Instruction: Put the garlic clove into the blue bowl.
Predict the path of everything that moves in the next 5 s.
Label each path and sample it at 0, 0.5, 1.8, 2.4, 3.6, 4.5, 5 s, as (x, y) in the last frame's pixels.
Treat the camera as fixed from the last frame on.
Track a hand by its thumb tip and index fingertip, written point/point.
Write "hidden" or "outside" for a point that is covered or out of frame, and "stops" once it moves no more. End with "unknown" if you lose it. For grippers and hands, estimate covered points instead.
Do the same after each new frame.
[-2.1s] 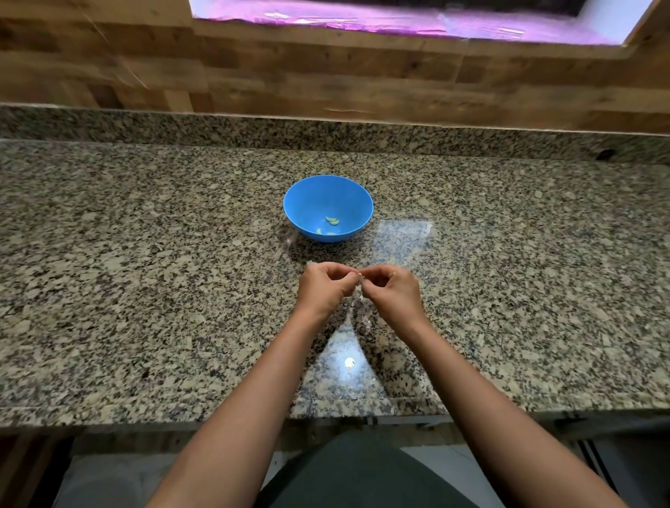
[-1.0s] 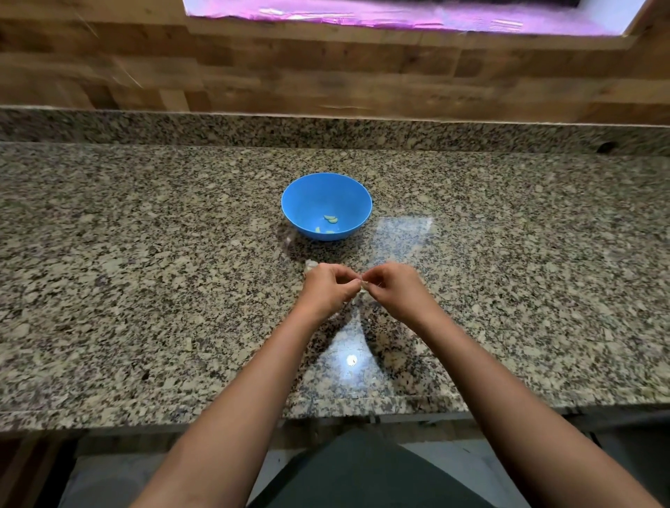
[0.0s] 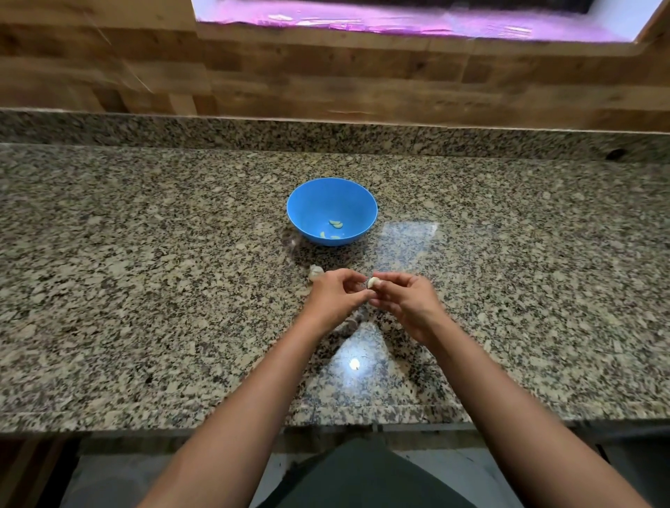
left hand: (374, 292)/(366, 277) (370, 279)/(367, 277) (375, 285)/(371, 282) (374, 285)/(373, 283) (372, 290)/(367, 284) (323, 303)/(335, 286) (323, 306)/(330, 290)
right hand: (375, 284)/(371, 279) (370, 285)/(369, 283) (370, 286)/(369, 278) (372, 286)/(370, 279) (374, 291)/(372, 287) (340, 335)/(366, 285) (346, 332)/(341, 319)

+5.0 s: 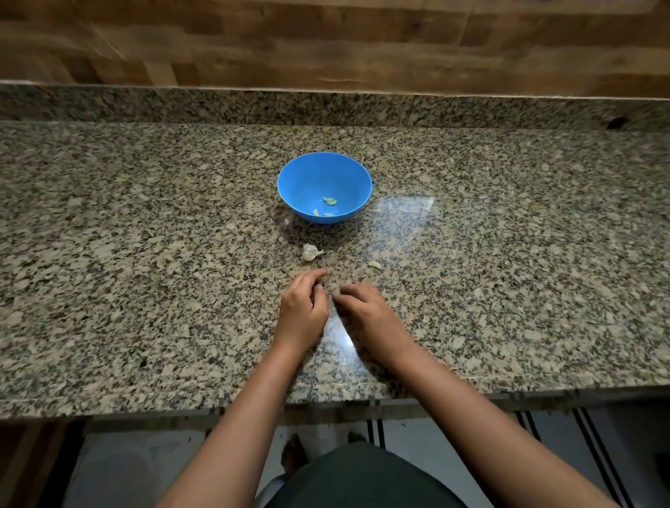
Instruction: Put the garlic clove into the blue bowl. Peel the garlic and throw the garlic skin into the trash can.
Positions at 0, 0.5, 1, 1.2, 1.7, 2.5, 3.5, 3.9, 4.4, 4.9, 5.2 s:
papery garlic skin pieces: (336, 295) (392, 288) (409, 286) (404, 289) (190, 390) outside outside hidden hidden hidden hidden
left hand: (318, 286)/(325, 269) (381, 332)/(337, 271) (381, 316)/(384, 302) (373, 311)/(375, 300) (157, 400)/(148, 394) outside outside outside outside (307, 253)/(312, 253) (332, 241)/(338, 238)
right hand: (342, 311)/(337, 298) (391, 289)/(386, 280) (406, 287)/(404, 279) (399, 290)/(398, 280) (186, 385)/(175, 382) outside outside outside outside (333, 236)/(323, 231) (373, 253)/(370, 242)

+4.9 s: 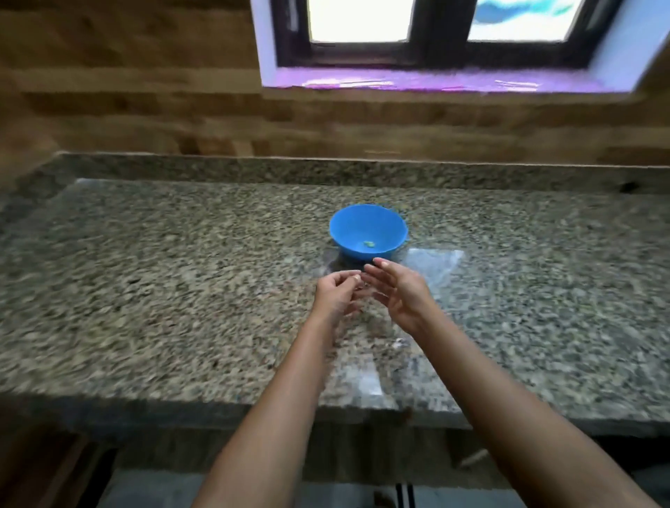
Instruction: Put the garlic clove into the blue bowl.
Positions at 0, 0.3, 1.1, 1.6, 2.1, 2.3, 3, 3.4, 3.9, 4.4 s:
small garlic clove: (411, 296) (411, 296) (377, 235) (375, 250) stops
partial garlic bulb: hidden hidden (355, 281) (367, 281) (372, 269) (372, 267) (373, 276) (356, 280) (345, 280) (345, 280)
left hand: (357, 277)/(362, 276) (375, 272)/(379, 270) (363, 289)/(358, 272) (370, 287)/(366, 274) (370, 271)/(375, 264) (369, 268)/(372, 262) (369, 275)/(374, 269) (353, 281)/(356, 269) (370, 305)/(362, 280) (379, 309)/(374, 284)
right hand: (379, 264)/(370, 260) (409, 285)/(406, 277) (376, 232)/(382, 231) (371, 287)/(370, 280) (375, 277)/(368, 279) (373, 274)/(370, 271) (373, 270)/(376, 276) (382, 278)/(381, 280) (404, 304)/(393, 306) (397, 301)/(395, 308)

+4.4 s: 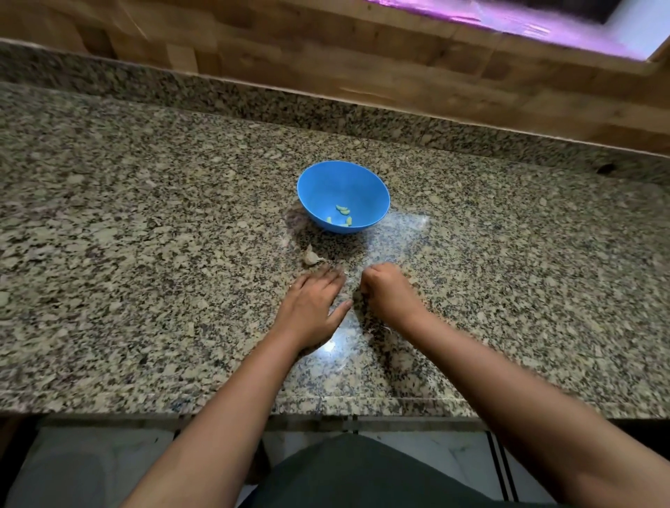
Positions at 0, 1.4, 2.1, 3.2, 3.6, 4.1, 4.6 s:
small garlic clove: hidden (371, 271) (361, 276) (379, 279) (366, 286) stops
left hand: (350, 295)/(345, 263) (366, 286)/(362, 290) (359, 272)/(363, 277) (342, 280)/(349, 282) (363, 277)/(362, 283) stops
right hand: (370, 285)/(367, 293) (370, 275)/(366, 268) (364, 278)/(360, 277) (379, 281)/(379, 275) (366, 288)/(367, 288) (364, 287)/(360, 289) (367, 283)/(369, 283)

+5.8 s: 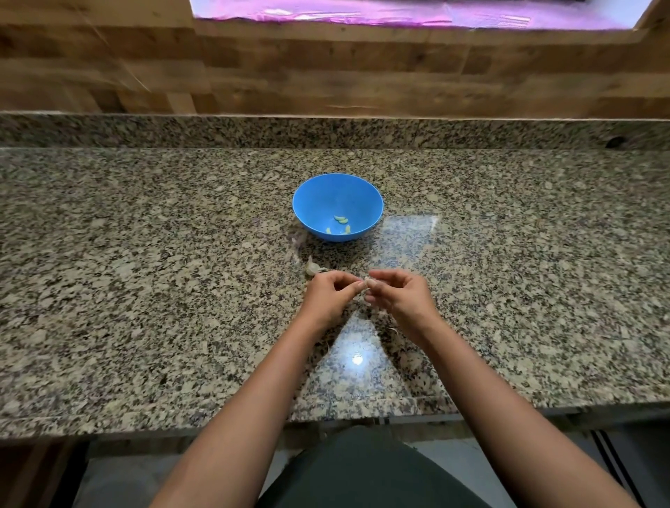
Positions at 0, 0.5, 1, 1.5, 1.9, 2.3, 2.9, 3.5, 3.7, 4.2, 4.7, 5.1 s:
left hand: (366, 283)/(363, 283) (366, 276)/(366, 278) (365, 275)/(367, 273) (363, 275)/(366, 275) (360, 272)/(363, 278) (353, 280)/(361, 280) (363, 275)/(367, 277) (367, 277)/(362, 279) (368, 277)/(360, 280) (349, 289)/(355, 287) (372, 278)/(369, 279) (369, 279)/(368, 279)
right hand: (367, 285)/(366, 277) (363, 280)/(366, 272) (368, 280)/(365, 272) (366, 279)/(362, 271) (368, 276)/(366, 270) (375, 281)/(368, 275) (372, 277)/(364, 274) (371, 278)/(364, 275) (366, 279)/(360, 279) (383, 276)/(378, 276) (372, 283)/(369, 281) (371, 282)/(369, 277)

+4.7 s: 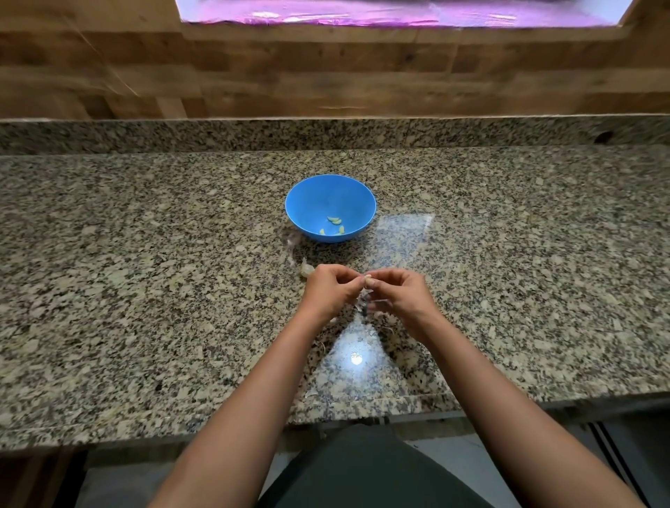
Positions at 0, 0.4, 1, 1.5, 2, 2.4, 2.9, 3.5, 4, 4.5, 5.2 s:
left hand: (366, 278)/(363, 279) (363, 279)/(363, 280) (365, 273)/(365, 276) (366, 273)/(366, 275) (361, 274)/(362, 279) (352, 276)/(354, 285) (368, 277)/(366, 274) (365, 276)/(363, 278) (362, 274)/(362, 276) (361, 269)/(365, 273) (373, 275)/(372, 268)
right hand: (366, 283)/(363, 281) (366, 282)/(363, 277) (364, 274)/(369, 275) (367, 276)/(367, 277) (366, 280)/(365, 280) (371, 271)/(371, 263) (368, 282)/(372, 276) (365, 283)/(367, 275) (367, 280)/(364, 273) (364, 278)/(362, 269) (375, 278)/(371, 272)

